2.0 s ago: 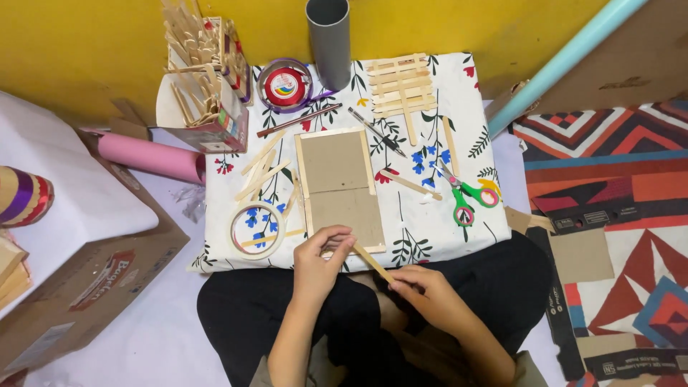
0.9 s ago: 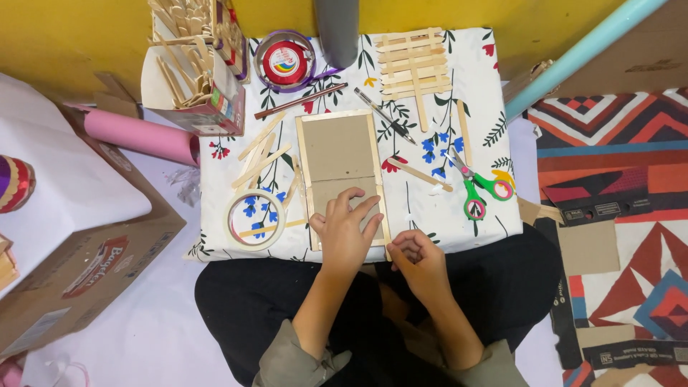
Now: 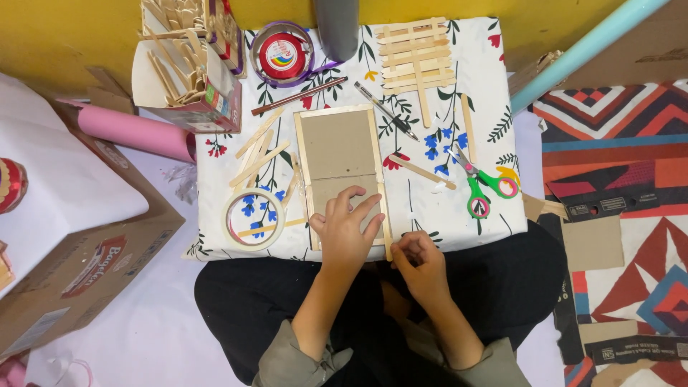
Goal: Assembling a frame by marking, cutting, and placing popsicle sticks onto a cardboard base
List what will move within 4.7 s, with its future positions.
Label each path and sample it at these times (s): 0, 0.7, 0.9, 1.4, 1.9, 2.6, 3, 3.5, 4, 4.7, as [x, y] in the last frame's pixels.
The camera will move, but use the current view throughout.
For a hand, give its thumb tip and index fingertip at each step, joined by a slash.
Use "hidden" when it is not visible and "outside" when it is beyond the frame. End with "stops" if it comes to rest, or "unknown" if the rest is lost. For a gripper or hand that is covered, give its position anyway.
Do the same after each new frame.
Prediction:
black and clear pen: [386, 111] [386, 111] [386, 111] [386, 111] [407, 133] [522, 165] [441, 216] [428, 231] [427, 231] [449, 175]
left hand: [383, 214]/[379, 198] [383, 214]/[379, 199] [383, 214]/[378, 199] [383, 215]/[380, 208] [385, 226]/[381, 207] [388, 232]/[379, 209] [390, 238]/[379, 209] [386, 237]/[380, 209] [386, 237]/[380, 208] [372, 232]/[379, 211]
right hand: [392, 248]/[398, 249] [397, 246]/[402, 244] [401, 252]/[400, 244] [469, 170]/[464, 164] [416, 146]/[417, 139] [494, 186]/[484, 184] [407, 235]/[405, 229] [396, 246]/[392, 242] [396, 244]/[393, 241] [428, 203]/[433, 212]

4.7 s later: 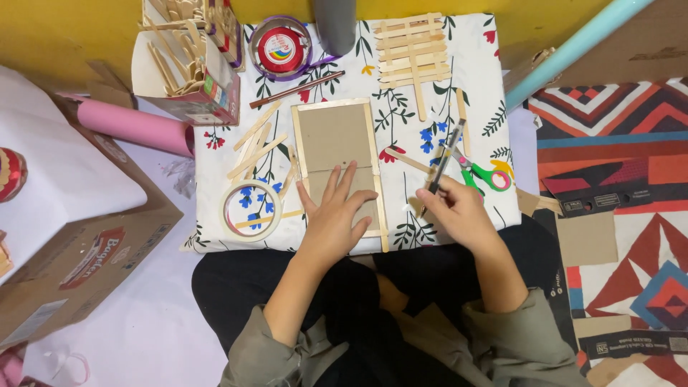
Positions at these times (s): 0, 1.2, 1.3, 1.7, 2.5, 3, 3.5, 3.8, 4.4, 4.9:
wooden popsicle stick: [382, 215] [379, 228] [378, 233] [391, 244] [399, 244] [387, 238] [359, 194] [374, 202] [381, 202] [381, 200]
black and clear pen: [443, 166] [422, 137] stops
green-handled scissors: [471, 171] [477, 194] [481, 194] [424, 284] [425, 277] [434, 258] [466, 184] [458, 189] [462, 182] [462, 182]
left hand: [367, 224]/[374, 202] [383, 239]/[392, 236] [379, 238]/[389, 237] [391, 248]/[395, 245] [406, 244]/[408, 243] [406, 235]/[411, 233] [366, 218]/[377, 215] [378, 226]/[385, 226] [368, 212]/[372, 199] [376, 214]/[378, 196]
right hand: [423, 195]/[429, 204] [484, 211]/[486, 185] [487, 218]/[489, 188] [403, 317]/[410, 270] [398, 305]/[414, 282] [408, 278]/[419, 260] [466, 208]/[482, 194] [461, 213]/[476, 195] [392, 233]/[394, 216] [390, 231]/[389, 218]

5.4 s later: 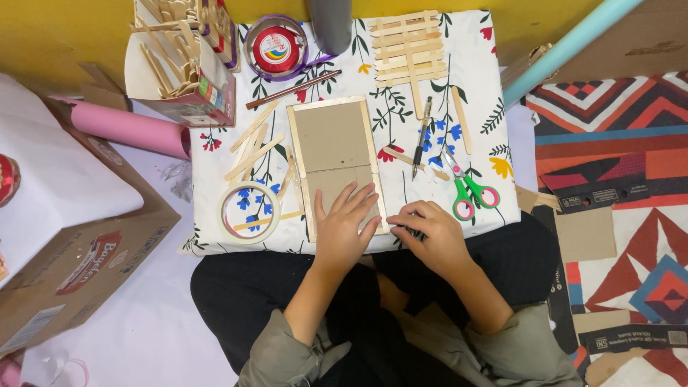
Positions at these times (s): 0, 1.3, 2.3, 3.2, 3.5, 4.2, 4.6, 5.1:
wooden popsicle stick: [382, 203] hidden [391, 217] [365, 207] [358, 204] [376, 198] stops
green-handled scissors: [462, 183] [468, 185] [423, 249] [462, 190] stops
left hand: [381, 218]/[377, 197] [382, 222]/[386, 218] [407, 214]/[413, 212] [387, 208]/[394, 207] [348, 210]/[360, 207] [369, 207]/[367, 193] [372, 206]/[369, 191] [366, 205]/[363, 184]
right hand: [393, 229]/[390, 222] [467, 207]/[480, 189] [399, 271]/[414, 246] [463, 212]/[476, 198] [452, 206]/[456, 198] [386, 221]/[382, 208] [388, 225]/[384, 211] [392, 219]/[386, 210]

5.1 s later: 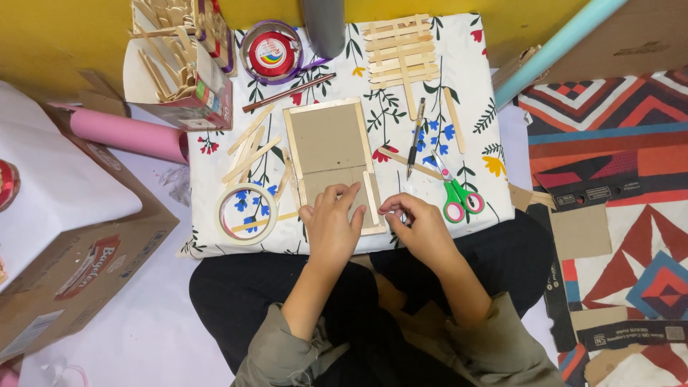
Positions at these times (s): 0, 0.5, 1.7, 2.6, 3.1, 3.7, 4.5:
wooden popsicle stick: [371, 198] [372, 196] [362, 172] [376, 198] stops
left hand: [363, 207]/[359, 186] [371, 200]/[361, 172] [355, 182]/[356, 170] [373, 192]/[371, 180] [375, 234]/[375, 229] [377, 234]/[376, 230] [377, 234]/[381, 219]
right hand: [388, 220]/[382, 211] [382, 219]/[381, 207] [383, 194]/[374, 177] [384, 198]/[383, 166] [387, 191]/[380, 167] [381, 193]/[377, 171] [380, 194]/[377, 177]

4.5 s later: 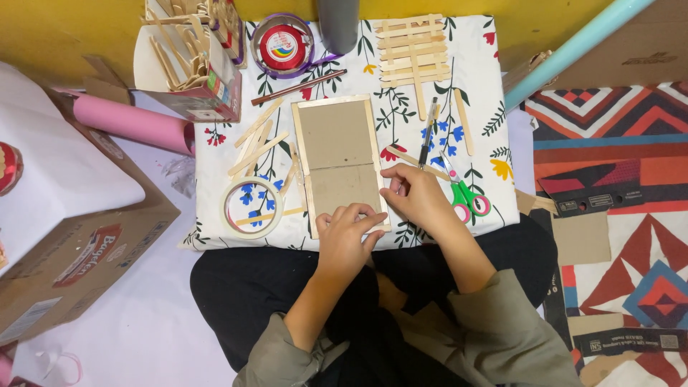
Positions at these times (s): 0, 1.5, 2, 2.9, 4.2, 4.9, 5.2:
wooden popsicle stick: [384, 199] [383, 201] [384, 199] [407, 224] [387, 269] [381, 244] [386, 246]
green-handled scissors: [460, 189] [460, 189] [460, 189] [460, 189] [460, 189] [450, 221] [427, 269]
left hand: [382, 234]/[386, 220] [381, 234]/[383, 214] [380, 234]/[380, 220] [394, 233]/[388, 208] [385, 255]/[391, 250] [396, 238]/[400, 235] [404, 243]/[406, 241]
right hand: [386, 195]/[383, 178] [384, 182]/[387, 178] [378, 184]/[390, 183] [425, 227]/[446, 231] [442, 236]/[444, 230] [455, 249]/[449, 217] [406, 302]/[416, 261]

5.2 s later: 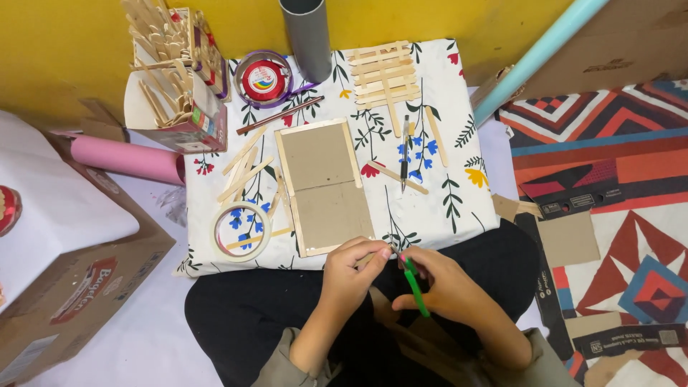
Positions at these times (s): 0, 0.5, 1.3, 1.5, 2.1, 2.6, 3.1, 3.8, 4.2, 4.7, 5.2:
wooden popsicle stick: [368, 258] [370, 258] [372, 255] [366, 251] [346, 232] [335, 228] stops
green-handled scissors: [412, 278] [411, 277] [410, 269] [437, 238] [427, 192] [440, 190] [411, 270] [440, 293] [380, 322] [381, 316] [410, 288]
white tape roll: [241, 231] [241, 231] [241, 231] [241, 231] [241, 231] [235, 233] [324, 278] [336, 297] [340, 297] [338, 299] [303, 288]
left hand: [385, 254]/[388, 252] [387, 253]/[390, 250] [390, 249]/[394, 249] [387, 244]/[393, 243] [346, 231]/[355, 220] [274, 246]/[257, 230] [339, 304]/[335, 291] [349, 298]/[353, 298] [352, 300]/[356, 298] [351, 299]/[353, 294] [318, 292]/[319, 272]
right hand: [394, 313]/[402, 272] [392, 311]/[409, 280] [392, 293]/[412, 277] [411, 265]/[425, 238] [430, 216]/[444, 199] [447, 210]/[449, 190] [377, 281]/[393, 261] [385, 293]/[406, 273] [369, 367]/[371, 326] [366, 356]/[383, 334] [389, 311]/[403, 269]

